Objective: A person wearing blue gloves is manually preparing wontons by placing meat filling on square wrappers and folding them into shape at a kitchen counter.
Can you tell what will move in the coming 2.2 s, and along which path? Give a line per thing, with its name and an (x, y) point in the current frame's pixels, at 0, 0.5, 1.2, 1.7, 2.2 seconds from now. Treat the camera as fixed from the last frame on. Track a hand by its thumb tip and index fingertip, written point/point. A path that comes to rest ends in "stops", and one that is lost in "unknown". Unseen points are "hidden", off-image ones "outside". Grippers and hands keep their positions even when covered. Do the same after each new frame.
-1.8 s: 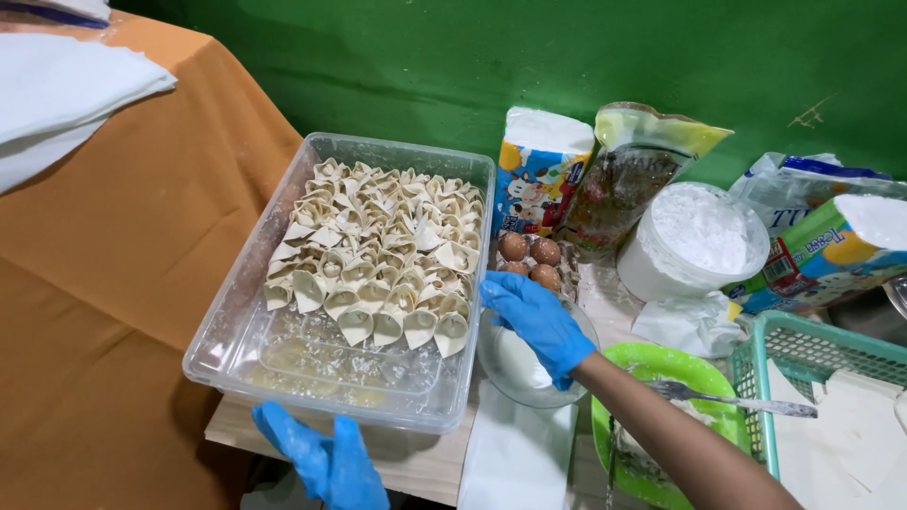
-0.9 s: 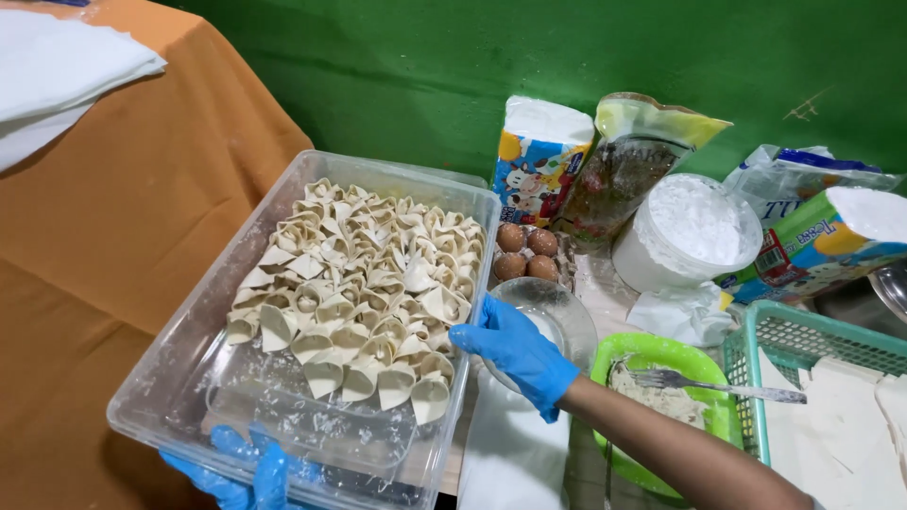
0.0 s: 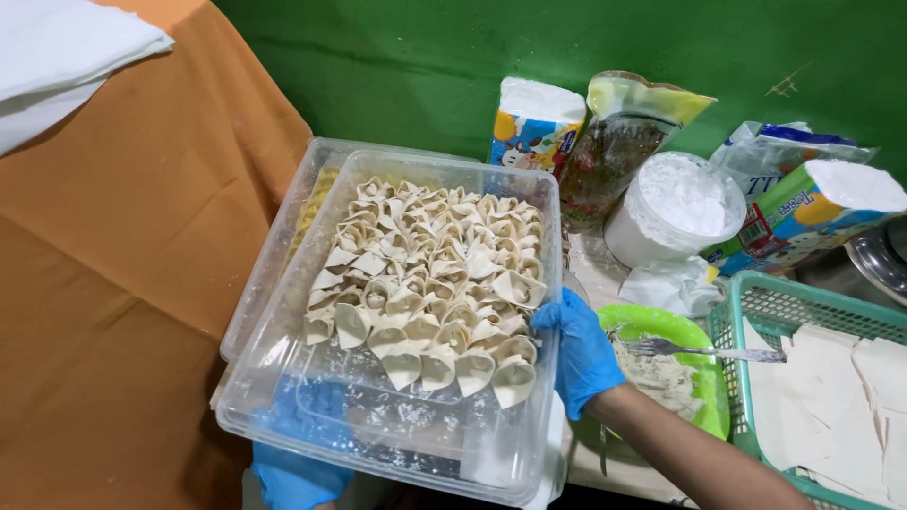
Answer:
clear plastic tray of white wontons: (404, 319) (513, 349) (605, 361) (641, 365) (635, 388)
clear plastic tray of yellow wontons: (295, 234) (337, 262) (360, 263) (357, 259) (344, 278)
clear plastic lid: (295, 227) (337, 258) (360, 259) (354, 253) (341, 273)
right hand: (531, 325)/(537, 307) (649, 372)/(633, 334) (757, 409)/(736, 368) (798, 423)/(776, 382) (794, 430)/(765, 375)

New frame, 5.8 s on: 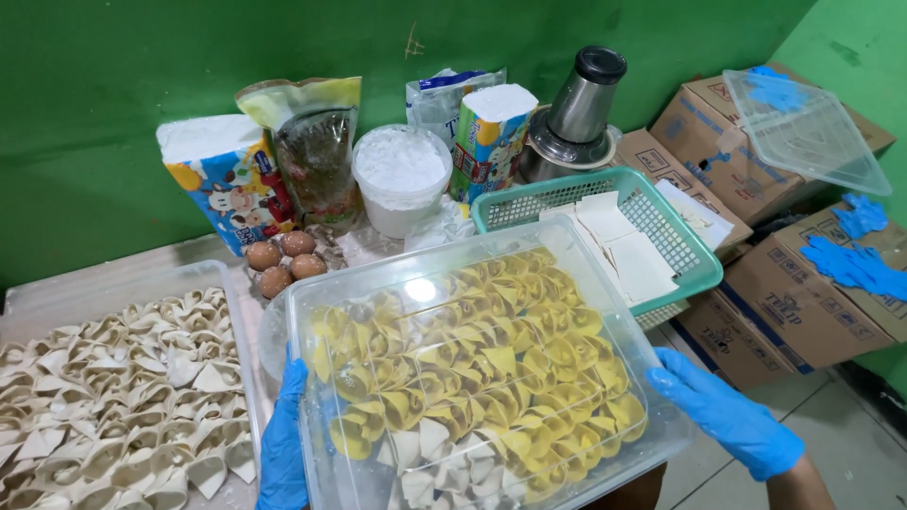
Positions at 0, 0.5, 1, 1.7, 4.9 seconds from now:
clear plastic tray of yellow wontons: (475, 375) (490, 363) (493, 354) (498, 357) (531, 335)
clear plastic lid: (479, 368) (493, 359) (495, 350) (499, 350) (533, 328)
right hand: (661, 371)/(664, 352) (564, 203)/(549, 197) (581, 206)/(575, 208) (382, 248)/(427, 244) (592, 486)/(587, 439)

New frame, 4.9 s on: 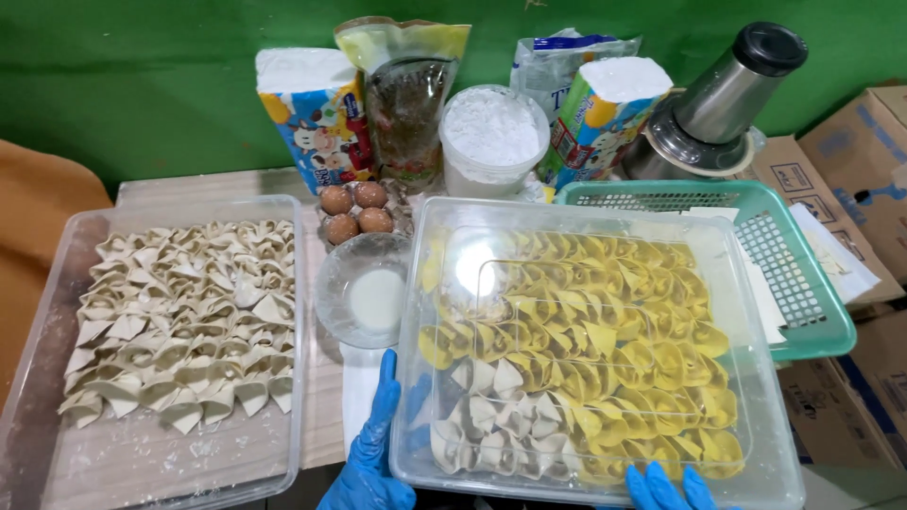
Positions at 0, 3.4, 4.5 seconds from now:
clear plastic tray of yellow wontons: (584, 351) (205, 350) (209, 348)
clear plastic lid: (588, 344) (159, 355) (160, 354)
right hand: outside/(616, 474) outside/(210, 499) outside/(281, 496)

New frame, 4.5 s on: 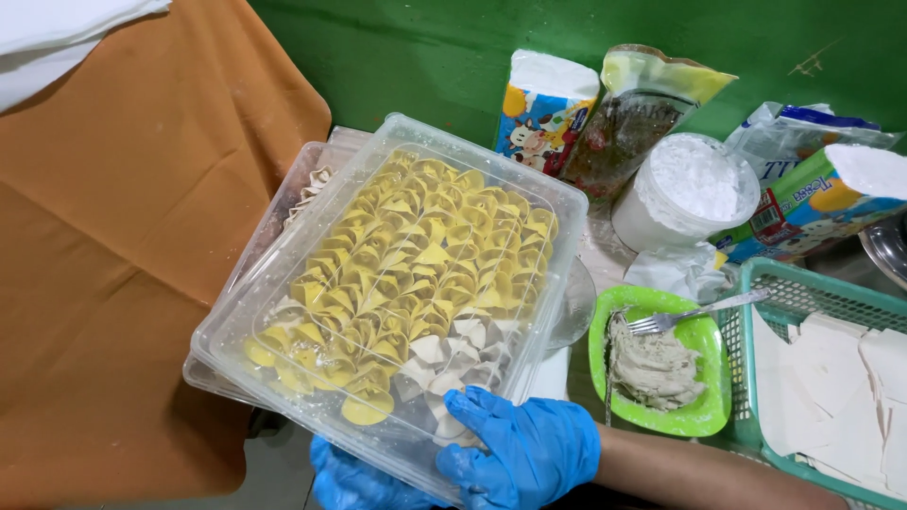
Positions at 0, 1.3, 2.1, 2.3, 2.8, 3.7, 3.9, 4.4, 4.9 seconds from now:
clear plastic tray of yellow wontons: (404, 297) (406, 306) (468, 316) (547, 331) (463, 304) (354, 269) (343, 270) (341, 274) (342, 248)
clear plastic lid: (400, 290) (328, 219) (299, 260) (304, 259) (308, 273) hidden hidden hidden hidden
left hand: (398, 432)/(325, 440) (197, 376)/(201, 300) (167, 373)/(206, 311) (193, 366)/(219, 312) (273, 370)/(264, 325) (315, 395)/(340, 379) (323, 399)/(344, 384) (333, 416)/(352, 450) (364, 441)/(381, 463)
right hand: (459, 489)/(446, 454) (624, 106)/(564, 93) (583, 324)/(570, 287) (680, 365)/(666, 319) unknown

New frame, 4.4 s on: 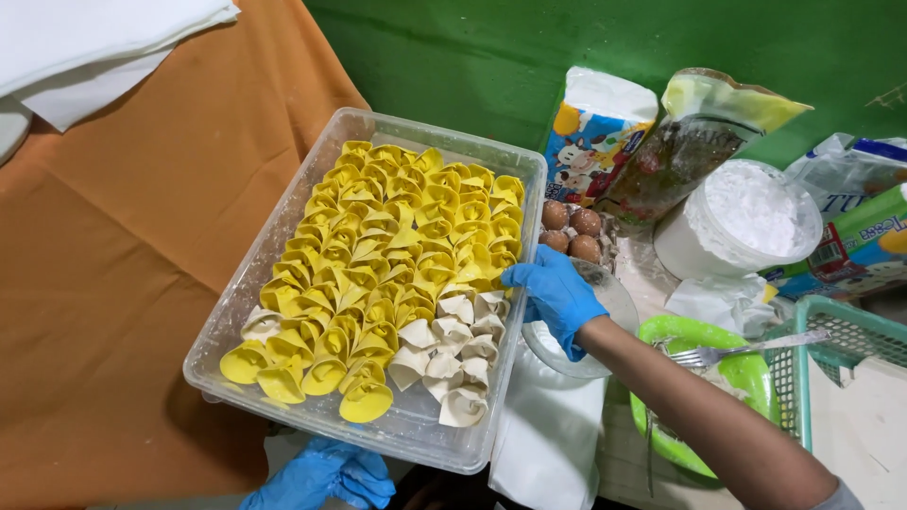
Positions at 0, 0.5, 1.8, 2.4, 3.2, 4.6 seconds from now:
clear plastic tray of yellow wontons: (376, 283) (384, 257) stops
square white wonton wrapper: hidden hidden hidden (796, 451) (837, 435) (617, 384)
left hand: (363, 433)/(380, 469) (395, 463)/(410, 487) unknown
right hand: (504, 274)/(505, 269) (549, 291)/(561, 220) (690, 422)/(723, 443) (828, 496)/(794, 403) (858, 407)/(864, 423) (779, 348)/(769, 366)

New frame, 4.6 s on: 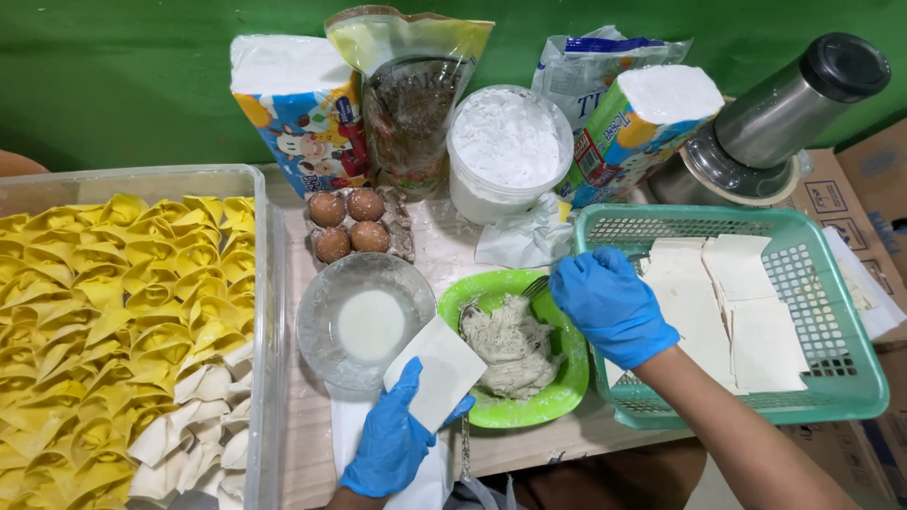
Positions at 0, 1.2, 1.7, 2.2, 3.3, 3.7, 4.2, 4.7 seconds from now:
metal fork: (539, 286) (519, 312) (516, 305) (527, 297) (571, 286) stops
square white wonton wrapper: (435, 371) (439, 370) (439, 369) (436, 358) (338, 332) (347, 334) (350, 336) (337, 335)
left hand: (412, 367)/(430, 347) (418, 368)/(428, 347) (417, 366)/(427, 345) (413, 353)/(440, 335) (313, 350)/(328, 319) (314, 352)/(339, 323) (311, 354)/(340, 319) (313, 358)/(326, 321)
right hand: (574, 272)/(572, 291) (539, 282)/(540, 300) (532, 288)/(542, 296) (546, 279)/(555, 290) (414, 336)/(393, 328) (410, 334)/(372, 311) (395, 361)/(359, 338) (419, 315)/(384, 298)

